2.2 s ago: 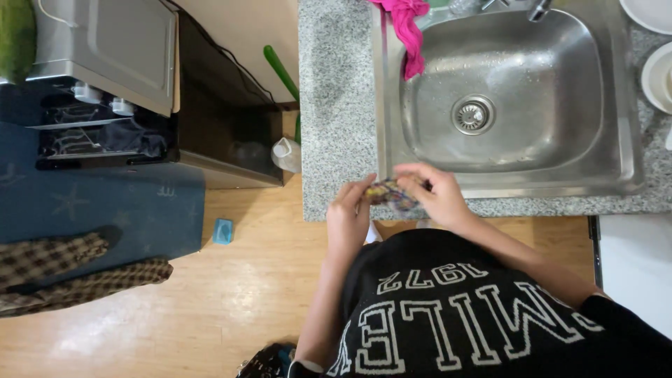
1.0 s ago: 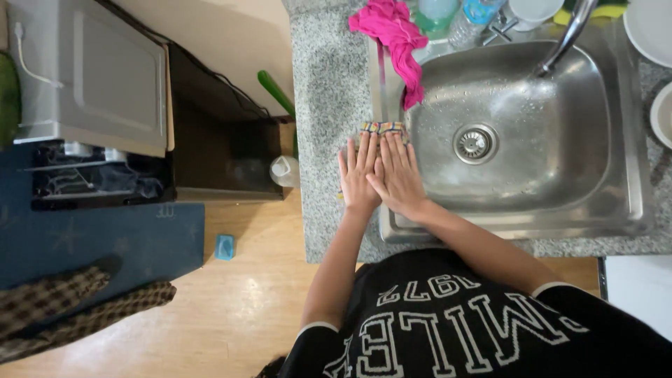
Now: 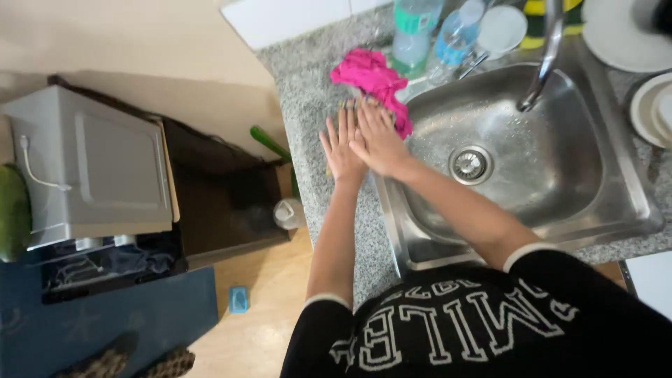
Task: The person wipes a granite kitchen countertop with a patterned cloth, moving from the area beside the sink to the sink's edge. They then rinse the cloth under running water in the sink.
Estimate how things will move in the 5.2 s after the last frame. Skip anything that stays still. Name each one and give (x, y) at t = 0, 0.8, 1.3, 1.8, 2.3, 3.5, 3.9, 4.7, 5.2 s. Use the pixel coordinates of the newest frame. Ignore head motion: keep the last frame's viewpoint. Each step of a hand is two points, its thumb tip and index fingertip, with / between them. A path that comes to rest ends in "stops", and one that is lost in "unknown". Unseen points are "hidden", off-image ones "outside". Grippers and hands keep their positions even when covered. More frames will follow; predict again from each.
plaid patterned cloth: (364, 116) (390, 232) (449, 253) (586, 234) outside outside outside (504, 242) (465, 201)
left hand: (360, 137)/(353, 110) (390, 258)/(381, 233) (459, 277)/(449, 253) (583, 261)/(578, 230) outside outside outside (503, 274)/(499, 246) (460, 235)/(454, 206)
right hand: (348, 141)/(357, 109) (380, 273)/(385, 234) (455, 302)/(456, 260) (576, 282)/(590, 240) (666, 242)/outside outside outside (484, 296)/(501, 246) (446, 251)/(462, 204)

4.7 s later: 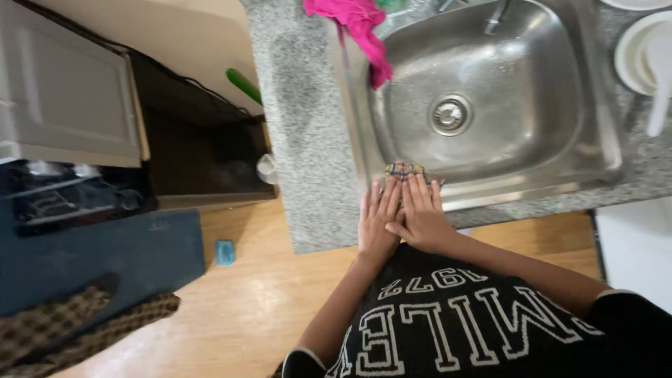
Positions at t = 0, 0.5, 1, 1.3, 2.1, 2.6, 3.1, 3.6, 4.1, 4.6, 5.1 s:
plaid patterned cloth: (405, 180) (369, 140) (357, 57) (354, 90) (455, 120) (470, 144) (467, 133) (453, 105) (461, 77) (490, 45) (471, 70)
chrome cross-shaped tap handle: (450, 3) (450, 3) (450, 3) (450, 3) (450, 3) (450, 3) (450, 3) (450, 3) (450, 3) outside outside
left hand: (405, 211)/(401, 183) (367, 175)/(361, 146) (347, 85)/(339, 58) (356, 115)/(346, 96) (474, 126)/(460, 120) (458, 105)/(459, 104) (472, 79)/(477, 117) (437, 57)/(452, 79) (455, 58)/(450, 47) (481, 35)/(482, 26) (468, 32)/(466, 34)
right hand: (384, 230)/(403, 184) (348, 187)/(363, 142) (331, 94)/(344, 53) (347, 129)/(351, 92) (459, 102)/(451, 106) (464, 119)/(461, 123) (453, 149)/(461, 147) (449, 111)/(456, 119) outside outside (478, 45)/(473, 47)

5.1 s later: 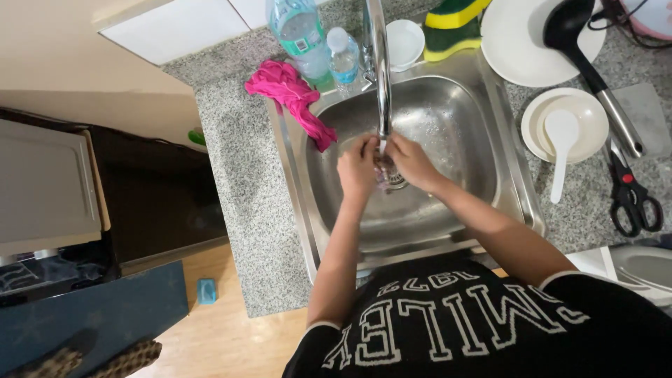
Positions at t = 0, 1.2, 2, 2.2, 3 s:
plaid patterned cloth: (383, 168) (379, 152) (389, 169) (387, 168) (397, 179)
left hand: (375, 137)/(376, 137) (372, 140)/(366, 149) (383, 117)/(392, 144) (368, 113)/(382, 132) (400, 149)/(394, 150)
right hand: (385, 148)/(384, 147) (386, 134)/(387, 128) (380, 177)/(389, 172) (382, 167)/(387, 171) (382, 134)/(379, 138)

